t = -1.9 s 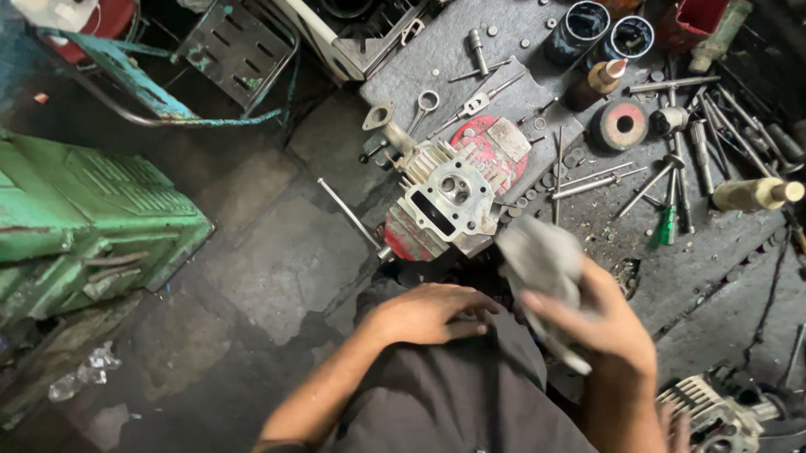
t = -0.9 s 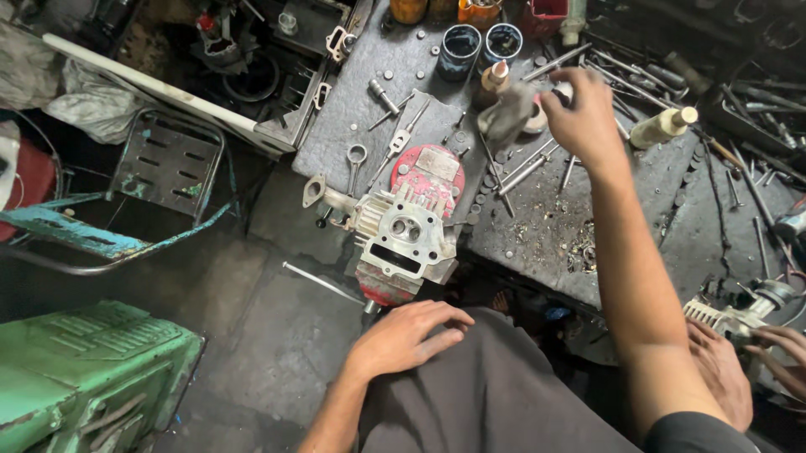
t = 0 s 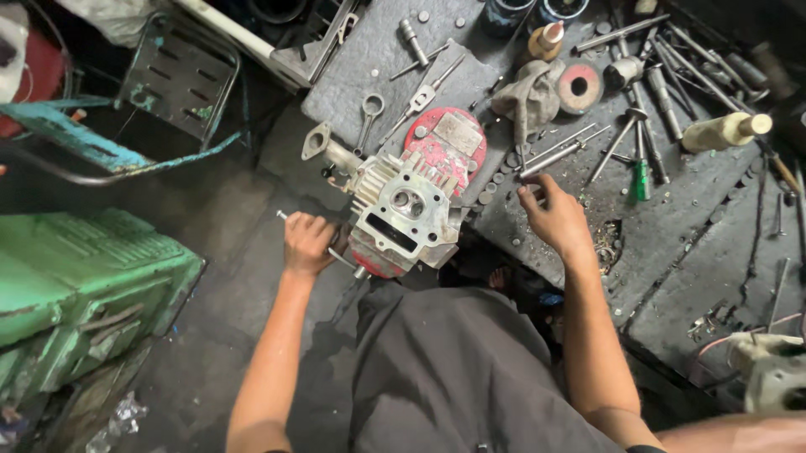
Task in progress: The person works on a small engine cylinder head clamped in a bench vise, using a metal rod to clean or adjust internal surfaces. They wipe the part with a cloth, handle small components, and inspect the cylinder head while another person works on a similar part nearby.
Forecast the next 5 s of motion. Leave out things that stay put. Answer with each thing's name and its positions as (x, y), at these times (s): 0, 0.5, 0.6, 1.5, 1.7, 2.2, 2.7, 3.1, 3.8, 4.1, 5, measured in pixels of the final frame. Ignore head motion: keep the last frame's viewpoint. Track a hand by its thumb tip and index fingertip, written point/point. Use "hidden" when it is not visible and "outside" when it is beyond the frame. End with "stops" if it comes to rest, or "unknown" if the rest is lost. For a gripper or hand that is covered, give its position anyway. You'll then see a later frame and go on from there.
grey cloth rag: (529, 98) (529, 98) (529, 98) (549, 85) (565, 79) (564, 107) stops
left hand: (344, 233)/(335, 229) (351, 228)/(342, 225) (353, 230)/(343, 225) (348, 216)/(340, 217) (348, 215)/(342, 213) (347, 214)/(339, 219) (362, 206)/(352, 176) (381, 197)/(380, 158) (371, 190)/(382, 158) stops
right hand: (521, 190)/(528, 181) (517, 183)/(507, 175) (517, 184)/(506, 178) (530, 122)/(573, 76) (571, 93)/(599, 58) (493, 69)/(506, 57) (509, 163)/(543, 123) (434, 188)/(449, 187) (423, 221)/(422, 210) (400, 233)/(410, 199) (423, 231)/(415, 184)

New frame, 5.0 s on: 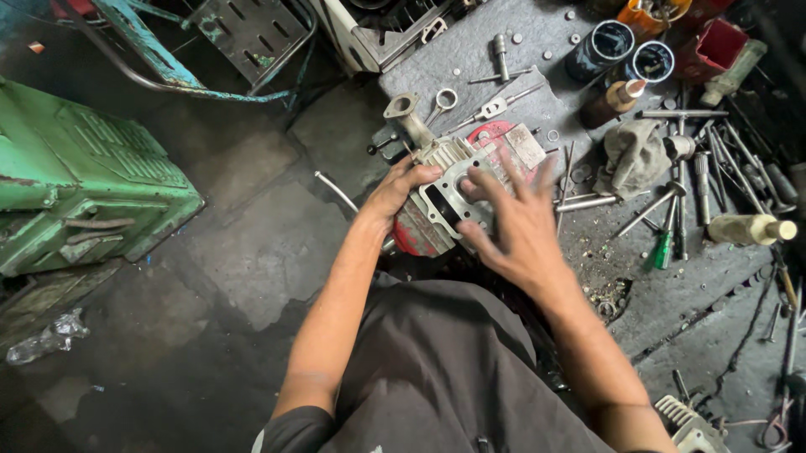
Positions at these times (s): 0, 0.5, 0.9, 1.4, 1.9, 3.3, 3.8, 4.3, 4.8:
left hand: (431, 173)/(447, 153) (433, 174)/(443, 154) (433, 174)/(442, 156) (432, 178)/(443, 150) (434, 177)/(427, 139) (435, 177)/(431, 138) (432, 182)/(439, 142) (436, 183)/(440, 143) (434, 180)/(433, 142)
right hand: (473, 228)/(488, 177) (512, 214)/(517, 162) (507, 213)/(509, 160) (502, 202)/(511, 157) (490, 210)/(486, 165) (490, 206)/(491, 174) (468, 185)/(482, 146) (477, 227)/(491, 164) (482, 225)/(492, 171)

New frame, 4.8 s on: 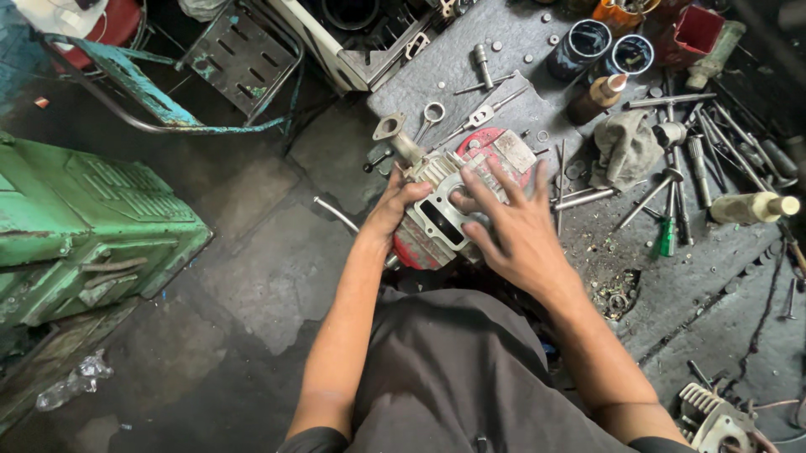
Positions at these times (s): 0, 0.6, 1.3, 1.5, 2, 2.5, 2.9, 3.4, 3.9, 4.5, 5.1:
steel vise handle rod: (340, 216) (340, 216) (340, 216) (340, 216) (340, 216) (340, 216) (340, 216) (340, 216) (340, 216) (340, 216) (366, 248)
left hand: (423, 188)/(420, 151) (418, 189)/(427, 160) (422, 187)/(413, 149) (417, 188)/(411, 149) (416, 185)/(417, 148) (416, 186)/(409, 151) (418, 187)/(413, 146) (418, 190)/(414, 153) (420, 187)/(418, 155) (409, 188)/(395, 162) (359, 247)/(366, 230)
right hand: (474, 228)/(477, 174) (457, 218)/(452, 169) (475, 231)/(490, 160) (492, 216)/(497, 174) (477, 222)/(483, 169) (475, 226)/(476, 172) (478, 229)/(478, 174) (469, 208)/(469, 172) (476, 220)/(463, 193) (543, 125)/(545, 117) (545, 275)/(532, 264)

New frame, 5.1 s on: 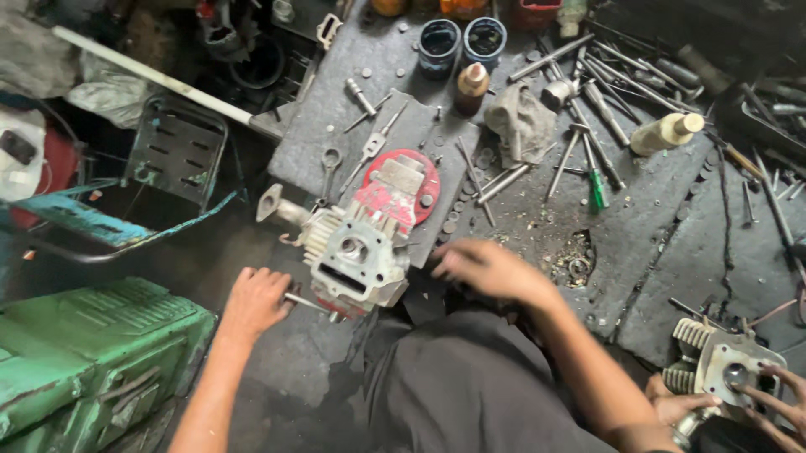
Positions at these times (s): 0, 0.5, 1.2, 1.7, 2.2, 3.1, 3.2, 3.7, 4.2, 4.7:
finned aluminium cylinder head with intake pipe: (351, 254) (340, 264) (363, 285) (401, 301) (400, 284) (379, 267) (384, 265) (406, 274) (437, 309) (293, 261)
steel vise handle rod: (297, 299) hidden hidden hidden hidden hidden hidden hidden (270, 267) (270, 267)
left hand: (291, 302)/(289, 284) (299, 279)/(276, 294) (350, 332)/(337, 316) (329, 344)/(333, 329) (353, 279)/(376, 274) (407, 335)/(402, 327) (409, 328)/(405, 320) (411, 315)/(412, 304) (251, 345)/(285, 317) (367, 287)/(382, 285)
right hand: (446, 258)/(437, 250) (390, 292)/(395, 262) (426, 326)/(421, 284) (457, 317)/(444, 276) (452, 309)/(445, 270) (430, 299)/(426, 270) (435, 299)/(429, 270) (455, 310)/(448, 270) (505, 284)/(479, 233) (213, 265)/(228, 225)

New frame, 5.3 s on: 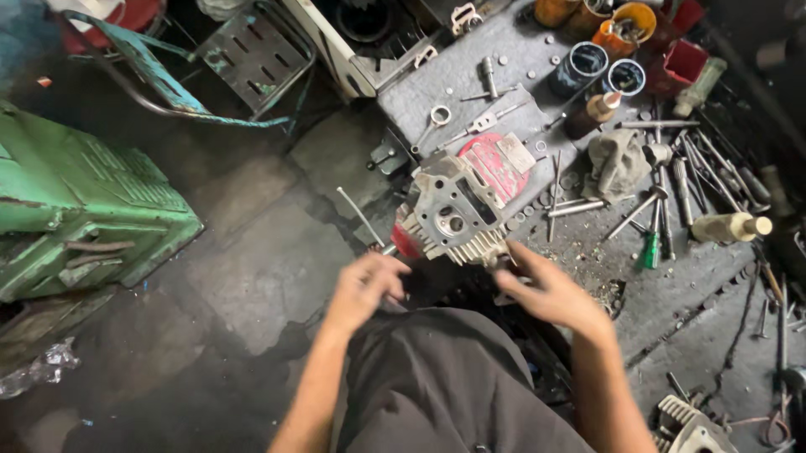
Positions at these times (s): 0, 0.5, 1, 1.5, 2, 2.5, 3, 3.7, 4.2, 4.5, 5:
finned aluminium cylinder head with intake pipe: (456, 214) (501, 212) (487, 217) (480, 220) (463, 221) (462, 223) (478, 212) stops
steel vise handle rod: (361, 218) (361, 218) (379, 231) (402, 282) (381, 287) (366, 253) (367, 237) (380, 241) (391, 245) stops
left hand: (390, 269)/(401, 271) (351, 224)/(341, 210) (342, 197)/(379, 214) (438, 291)/(434, 289) (380, 250)/(397, 237) (341, 227)/(364, 213) (339, 175)/(369, 184) (380, 277)/(384, 290) (368, 281)/(373, 278) (390, 276)/(381, 262) (383, 257)/(369, 239)
right hand: (501, 270)/(505, 238) (530, 246)/(512, 264) (514, 248)/(500, 252) (507, 256)/(495, 260) (491, 257)/(478, 257) (487, 263)/(481, 256) (517, 264)/(495, 253) (462, 290)/(453, 299) (475, 280)/(470, 283) (522, 244)/(511, 237) (551, 247)/(541, 235)

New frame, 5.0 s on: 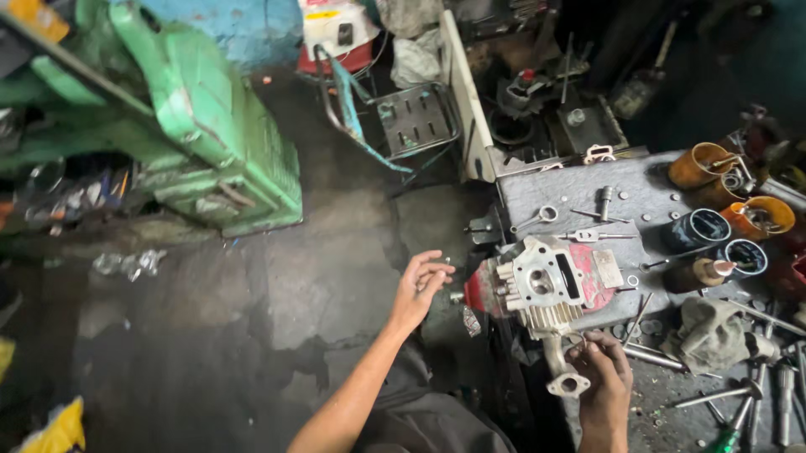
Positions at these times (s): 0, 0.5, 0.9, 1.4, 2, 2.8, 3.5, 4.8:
left hand: (440, 272)/(437, 254) (472, 229)/(485, 210) (554, 249)/(570, 248) (571, 291)/(583, 280) (582, 304)/(588, 288) (549, 318)/(551, 291) (562, 330)/(566, 310) (557, 339)/(573, 334)
right hand: (592, 348)/(588, 334) (561, 357)/(562, 349) (574, 395)/(579, 381) (620, 327)/(634, 326) (709, 419)/(737, 415) (594, 364)/(604, 385) (601, 382)/(623, 392) (568, 404)/(595, 412)

